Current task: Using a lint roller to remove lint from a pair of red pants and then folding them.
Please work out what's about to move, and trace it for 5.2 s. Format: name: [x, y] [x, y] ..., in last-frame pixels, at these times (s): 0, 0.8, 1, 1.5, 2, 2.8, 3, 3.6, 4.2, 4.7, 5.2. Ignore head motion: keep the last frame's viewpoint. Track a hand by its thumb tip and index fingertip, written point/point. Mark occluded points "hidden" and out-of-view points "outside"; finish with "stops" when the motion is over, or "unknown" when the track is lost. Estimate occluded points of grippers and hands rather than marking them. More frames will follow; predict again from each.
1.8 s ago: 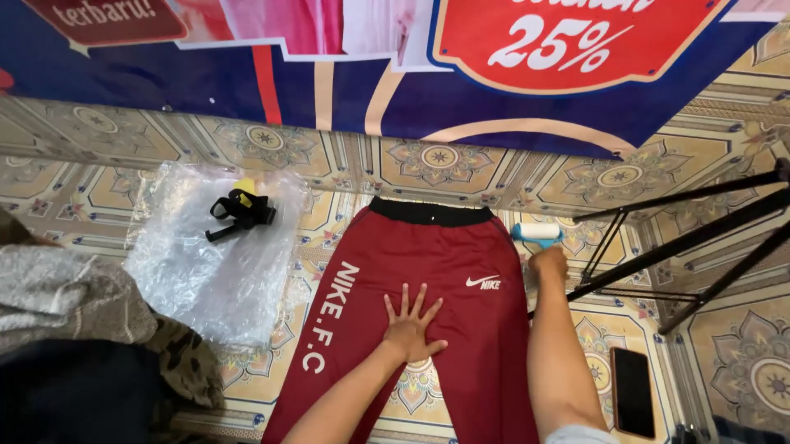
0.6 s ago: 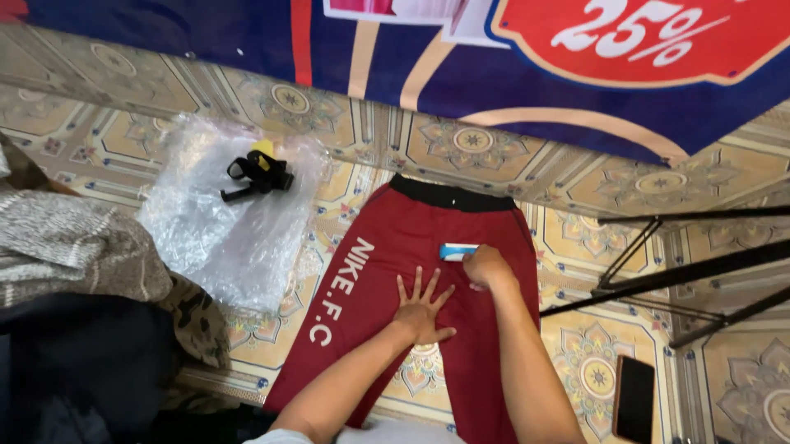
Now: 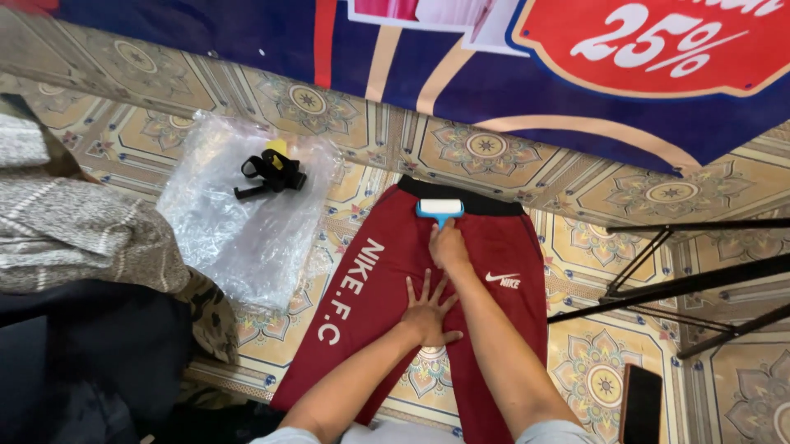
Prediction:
blue and white lint roller: [441, 211] [406, 225] [398, 218] [394, 254] [373, 284] [343, 327] [334, 324] [311, 379] [346, 424] [360, 397] [349, 348]
left hand: [462, 337]/[458, 297] [378, 307]/[368, 267] [378, 309]/[368, 269] [375, 307]/[365, 270] [332, 318]/[322, 286] [309, 361]/[299, 346] [296, 382]/[287, 373] [287, 388]/[281, 388] [281, 392]/[279, 386] [283, 388]/[280, 382] [319, 388]/[317, 379]
right hand: [436, 225]/[447, 229] [405, 240]/[416, 235] [397, 239]/[407, 237] [400, 264]/[412, 255] [384, 300]/[392, 283] [362, 348]/[364, 322] [356, 350]/[356, 322] [334, 405]/[334, 373] [370, 442]/[368, 416] [383, 414]/[385, 390] [370, 376]/[370, 350]

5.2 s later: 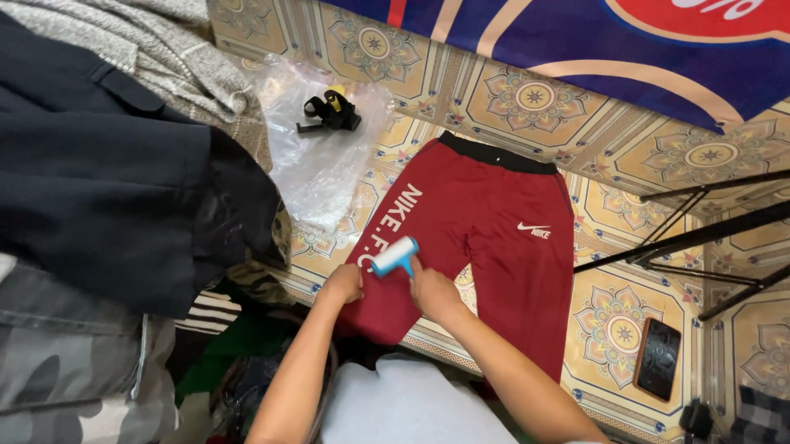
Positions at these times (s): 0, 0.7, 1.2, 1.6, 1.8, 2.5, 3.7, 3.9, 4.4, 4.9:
blue and white lint roller: [396, 257] [440, 265] [452, 229] [470, 190] [479, 151] [440, 186] [402, 246] [404, 232] [404, 278] [350, 289]
left hand: [362, 298]/[360, 291] [367, 297]/[363, 281] [402, 256]/[406, 214] [398, 256]/[405, 215] [399, 255]/[405, 215] [399, 257]/[405, 215] [371, 266]/[356, 246] [361, 270]/[349, 261] [344, 285]/[336, 283] [333, 290]/[332, 288]
right hand: [414, 281]/[414, 263] [454, 279]/[456, 264] [459, 240]/[465, 236] [473, 203]/[481, 201] [476, 176]/[491, 164] [446, 196]/[449, 212] [410, 254]/[422, 269] [403, 250]/[415, 252] [422, 287]/[418, 275] [380, 309]/[373, 290]

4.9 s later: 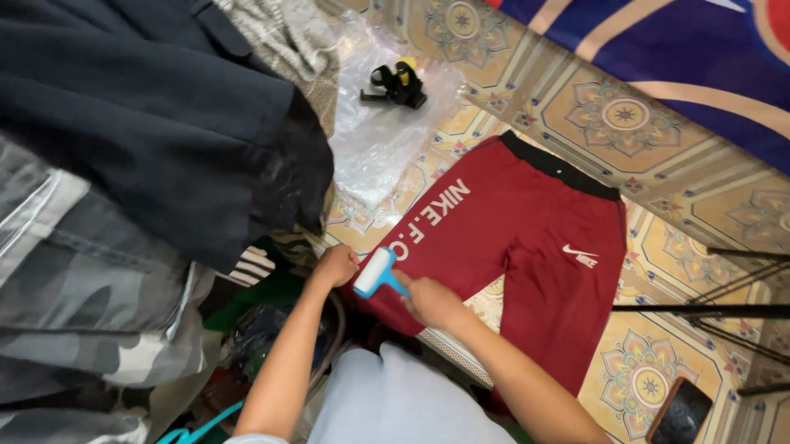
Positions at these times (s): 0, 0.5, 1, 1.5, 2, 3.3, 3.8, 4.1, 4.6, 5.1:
blue and white lint roller: [377, 274] [433, 318] [564, 371] [599, 372] [593, 374] [593, 357] [559, 321] [555, 286] [560, 281] [584, 317]
left hand: [357, 268]/[357, 265] [379, 257]/[382, 251] [492, 381]/[514, 374] [496, 391]/[493, 380] [495, 393]/[500, 390] [484, 367]/[499, 368] [493, 352]/[503, 349] [499, 360]/[516, 353] [501, 354]/[509, 352] [501, 330]/[515, 323]
right hand: [403, 301]/[399, 280] [457, 342]/[457, 327] [564, 405]/[575, 414] [592, 416]/[603, 423] [581, 403]/[594, 419] [580, 378]/[584, 392] [556, 348]/[562, 357] [551, 312]/[555, 321] [560, 304]/[561, 313] [584, 337]/[590, 346]

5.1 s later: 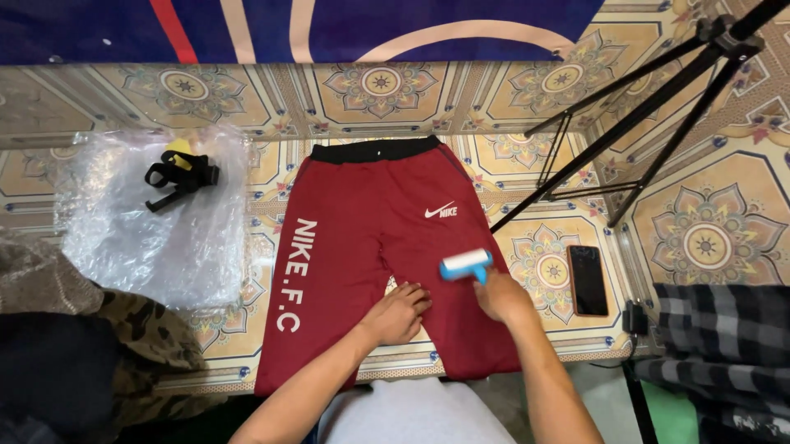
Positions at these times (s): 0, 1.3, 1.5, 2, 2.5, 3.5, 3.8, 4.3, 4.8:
blue and white lint roller: [468, 265] [458, 211] [458, 219] [437, 165] [425, 156] [422, 191] [411, 163] [408, 166] [421, 203]
left hand: [420, 323]/[427, 307] [431, 286]/[432, 278] [416, 260]/[420, 238] stops
right hand: [476, 283]/[489, 284] [463, 233]/[477, 234] [465, 234]/[477, 237] [440, 189]/[454, 192] [430, 179]/[445, 181] [430, 207]/[446, 206] [415, 186]/[432, 184] [414, 190]/[430, 188] [431, 217]/[445, 218]

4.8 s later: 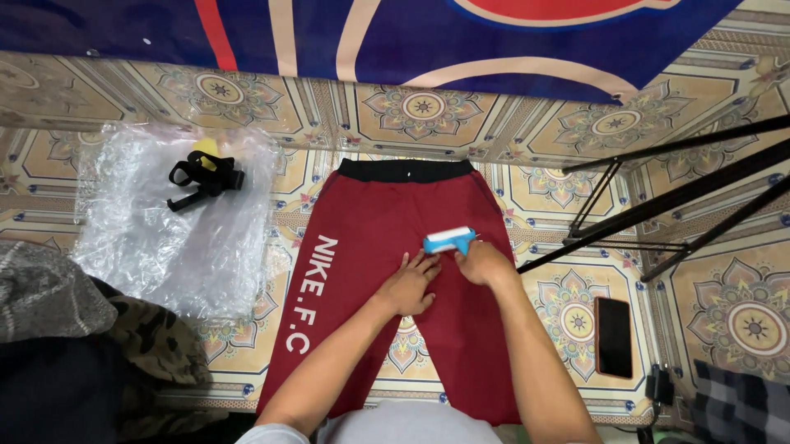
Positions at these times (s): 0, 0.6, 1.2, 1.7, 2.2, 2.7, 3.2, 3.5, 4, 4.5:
blue and white lint roller: [451, 241] [451, 279] [443, 261] [484, 354] [567, 300] [567, 284] stops
red Nike track pants: [400, 276] [400, 276] [400, 276] [400, 276] [400, 276] [400, 276] [380, 283] [377, 282] [374, 287] [350, 292]
left hand: [432, 298]/[440, 269] [396, 296]/[389, 261] [396, 297]/[391, 261] [395, 297]/[390, 263] [407, 334]/[409, 294] [407, 341]/[414, 308] [436, 329]/[414, 312] [397, 332]/[394, 324] [386, 405]/[384, 389] [306, 406]/[306, 412]
right hand: [459, 254]/[472, 255] [459, 296]/[475, 293] [452, 295]/[467, 282] [499, 368]/[508, 367] [565, 335]/[577, 331] [513, 334]/[529, 326] [404, 376]/[392, 359] [450, 296]/[448, 277] [461, 230]/[451, 231] [360, 181]/[355, 186]

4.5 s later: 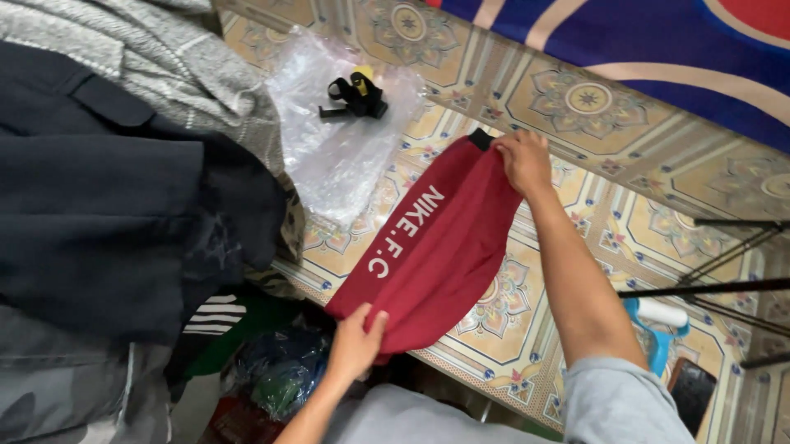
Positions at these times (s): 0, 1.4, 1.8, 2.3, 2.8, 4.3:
red Nike track pants: [438, 244] [481, 272] [480, 273] [493, 269] [495, 263] [498, 271]
left hand: [383, 313]/[378, 319] [429, 310]/[424, 303] [468, 209]/[458, 198] [496, 166]/[493, 166] [481, 229]/[468, 216] [442, 325]/[439, 326]
right hand: [500, 144]/[492, 148] [522, 304]/[532, 306] [547, 253]/[551, 250] [566, 227]/[568, 230] [550, 260]/[559, 267] [503, 346]/[509, 350]

